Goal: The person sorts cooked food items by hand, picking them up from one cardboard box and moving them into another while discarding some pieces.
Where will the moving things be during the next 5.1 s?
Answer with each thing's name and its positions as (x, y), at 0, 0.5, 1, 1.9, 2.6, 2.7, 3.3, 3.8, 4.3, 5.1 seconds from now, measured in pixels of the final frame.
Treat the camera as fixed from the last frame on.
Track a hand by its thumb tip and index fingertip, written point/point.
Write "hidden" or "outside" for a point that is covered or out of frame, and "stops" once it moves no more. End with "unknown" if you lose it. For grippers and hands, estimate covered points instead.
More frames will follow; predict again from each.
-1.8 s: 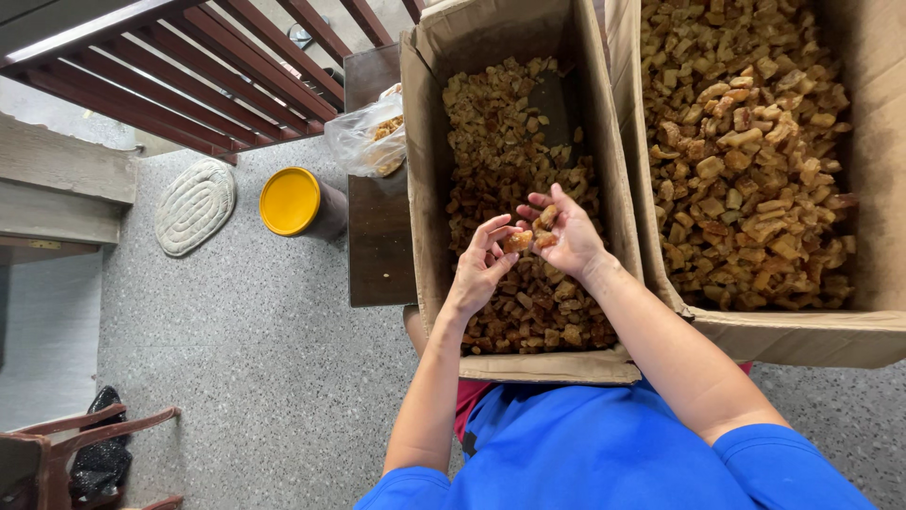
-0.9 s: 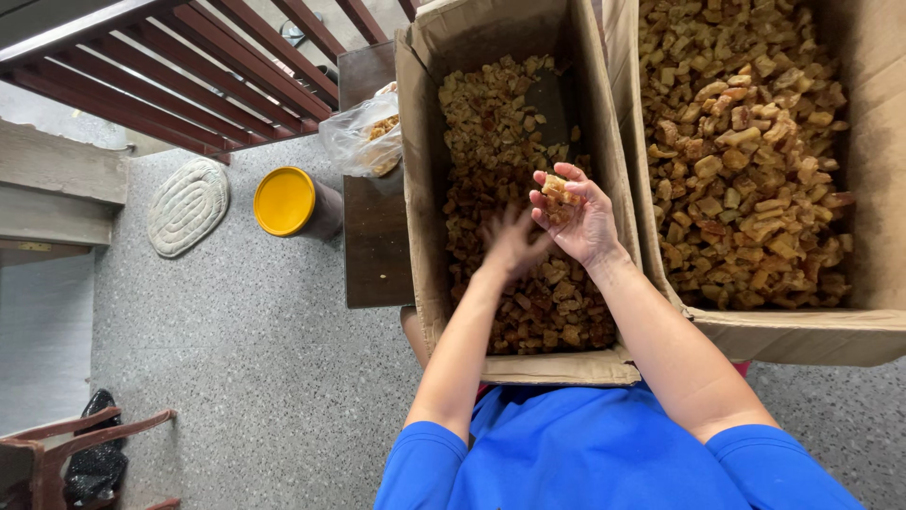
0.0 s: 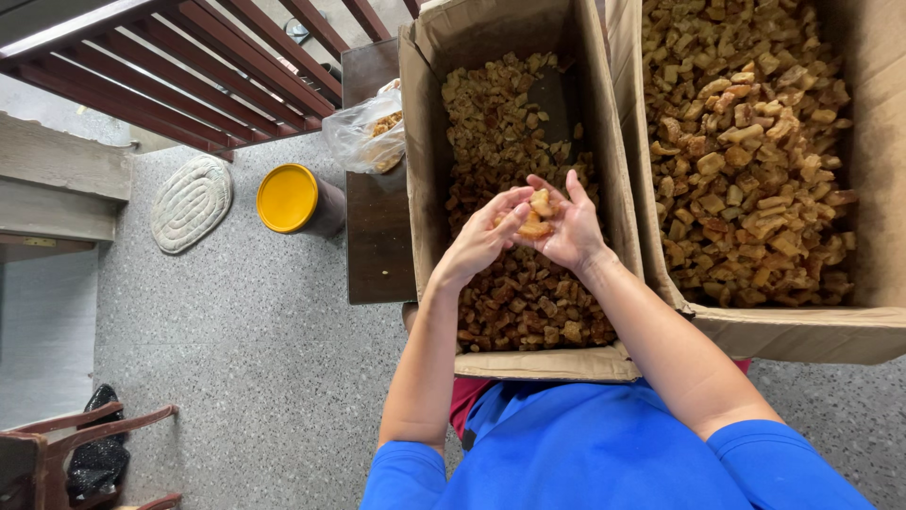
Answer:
handful of fried food pieces: (538, 214) (538, 219) (537, 216) (544, 215) (544, 218) (544, 218) (544, 210) (553, 202) (559, 200) (552, 219)
left hand: (522, 212)/(529, 195) (506, 192)/(517, 159) (498, 193)/(500, 169) (522, 222)/(542, 199) (529, 206)/(527, 199) (531, 208)/(528, 196) (508, 225)/(502, 224) (547, 303)/(507, 255) (495, 232)/(504, 218) (529, 202)/(538, 171)
right hand: (575, 172)/(529, 179) (556, 183)/(519, 179) (556, 185)/(523, 179) (561, 184)/(524, 175) (557, 188)/(520, 181) (556, 187)/(519, 179) (567, 181)/(532, 174) (573, 174)/(548, 169) (580, 171)/(552, 159) (568, 180)/(534, 180)

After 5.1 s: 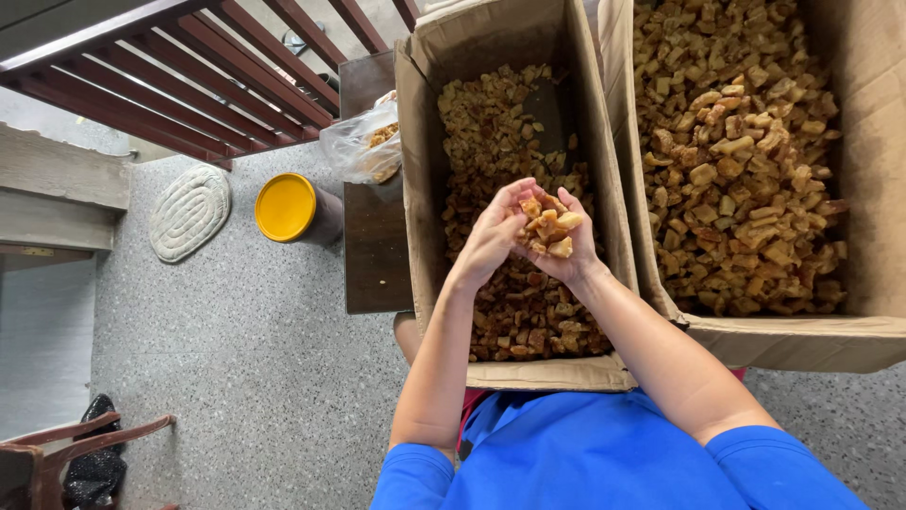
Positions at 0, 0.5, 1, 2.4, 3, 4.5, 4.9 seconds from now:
handful of fried food pieces: (546, 227) (540, 225) (567, 231) hidden hidden hidden hidden
handful of fried food pieces: hidden hidden hidden hidden (495, 246) (559, 220) (561, 219)
left hand: (524, 210)/(532, 180) (498, 208)/(494, 174) (461, 240)/(453, 227) (505, 254)/(493, 225) (487, 217)/(509, 225) (518, 283)/(483, 241) (543, 316)/(536, 277)
right hand: (562, 189)/(529, 189) (556, 190)/(523, 184) (568, 196)/(552, 185) (526, 214)/(524, 194) (535, 199)/(508, 211) (574, 185)/(557, 191) (576, 185)/(563, 185)

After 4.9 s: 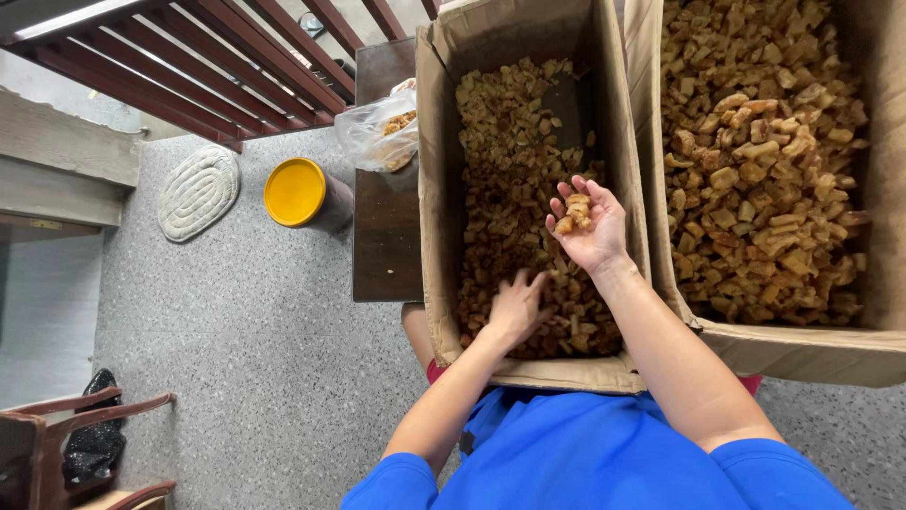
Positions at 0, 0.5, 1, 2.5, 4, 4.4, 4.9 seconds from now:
handful of fried food pieces: (575, 214) (566, 217) (532, 238) (544, 229) (568, 214) (542, 229) (543, 228)
left hand: (551, 312)/(544, 272) (464, 208)/(490, 197) (519, 211)/(530, 190) (491, 203)/(509, 188) (460, 210)/(479, 211) (499, 188)/(527, 193) (471, 188)/(499, 188)
right hand: (592, 180)/(579, 179) (576, 183)/(567, 190) (550, 190)/(514, 208) (574, 190)/(533, 190) (593, 182)/(564, 168) (563, 189)/(524, 197) (566, 191)/(538, 191)

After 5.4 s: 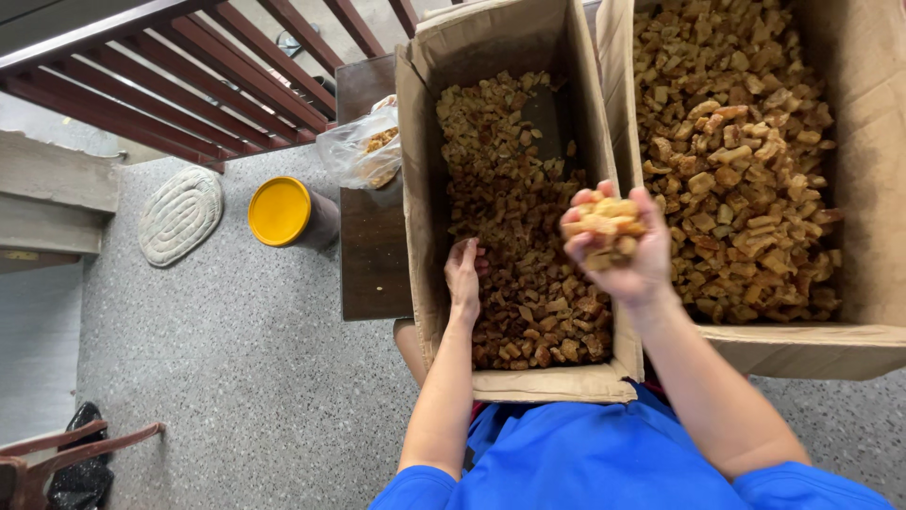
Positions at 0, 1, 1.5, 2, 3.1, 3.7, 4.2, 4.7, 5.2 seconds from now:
left hand: (473, 239)/(479, 237) (498, 196)/(494, 188) (603, 186)/(590, 148) (550, 265)/(552, 237) (489, 218)/(503, 205) (498, 223)/(506, 215) (531, 265)/(530, 236) (508, 237)/(502, 208) (502, 218)/(498, 180)
right hand: (637, 187)/(610, 193) (604, 168)/(597, 160) (649, 154)/(650, 145) (613, 147)/(617, 140) (556, 208)/(517, 204) (558, 210)/(522, 200) (565, 205)/(525, 194) (560, 208)/(515, 205) (556, 208)/(515, 203)

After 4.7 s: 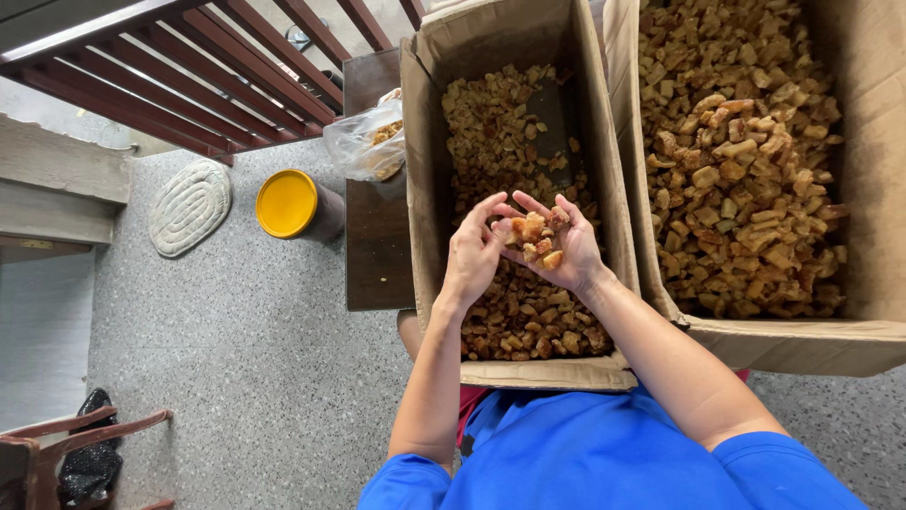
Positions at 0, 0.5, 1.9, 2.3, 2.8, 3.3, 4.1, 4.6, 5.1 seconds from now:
handful of fried food pieces: (535, 237) (531, 239) (536, 249) (541, 239) (576, 207) (568, 218) (553, 224) (557, 225) (718, 91)
left hand: (507, 223)/(502, 195) (502, 204)/(499, 168) (521, 229)/(522, 211) (522, 223)/(522, 202) (500, 231)/(493, 212) (528, 281)/(532, 263) (497, 191)/(512, 170) (454, 224)/(466, 219) (461, 231)/(471, 228)
right hand: (559, 197)/(516, 193) (555, 196)/(515, 191) (533, 215)/(519, 224) (565, 196)/(525, 200) (609, 170)/(581, 168) (596, 180)/(573, 179) (579, 187)/(545, 184) (572, 194)/(554, 189) (803, 34)/(744, 46)

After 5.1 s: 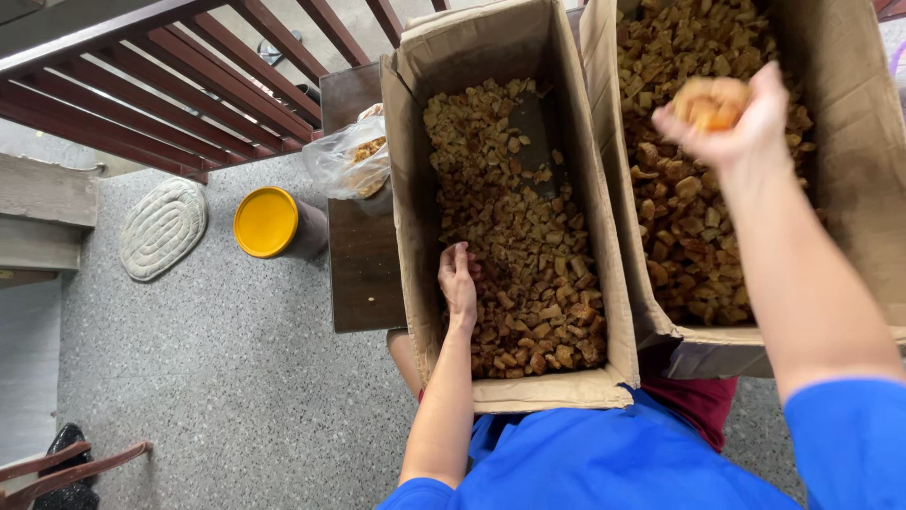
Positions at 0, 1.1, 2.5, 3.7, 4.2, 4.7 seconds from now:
handful of fried food pieces: hidden hidden (533, 259) (520, 267) (537, 266) (577, 225)
left hand: (458, 246)/(468, 242) (534, 178)/(509, 145) (479, 232)/(552, 230) (504, 248)/(510, 242) (489, 246)/(506, 245) (554, 269)/(545, 249)
right hand: (790, 50)/(733, 61) (566, 182)/(570, 175) (561, 220)/(519, 230) (521, 249)/(514, 247) (541, 234)/(527, 230) (602, 188)/(579, 189)

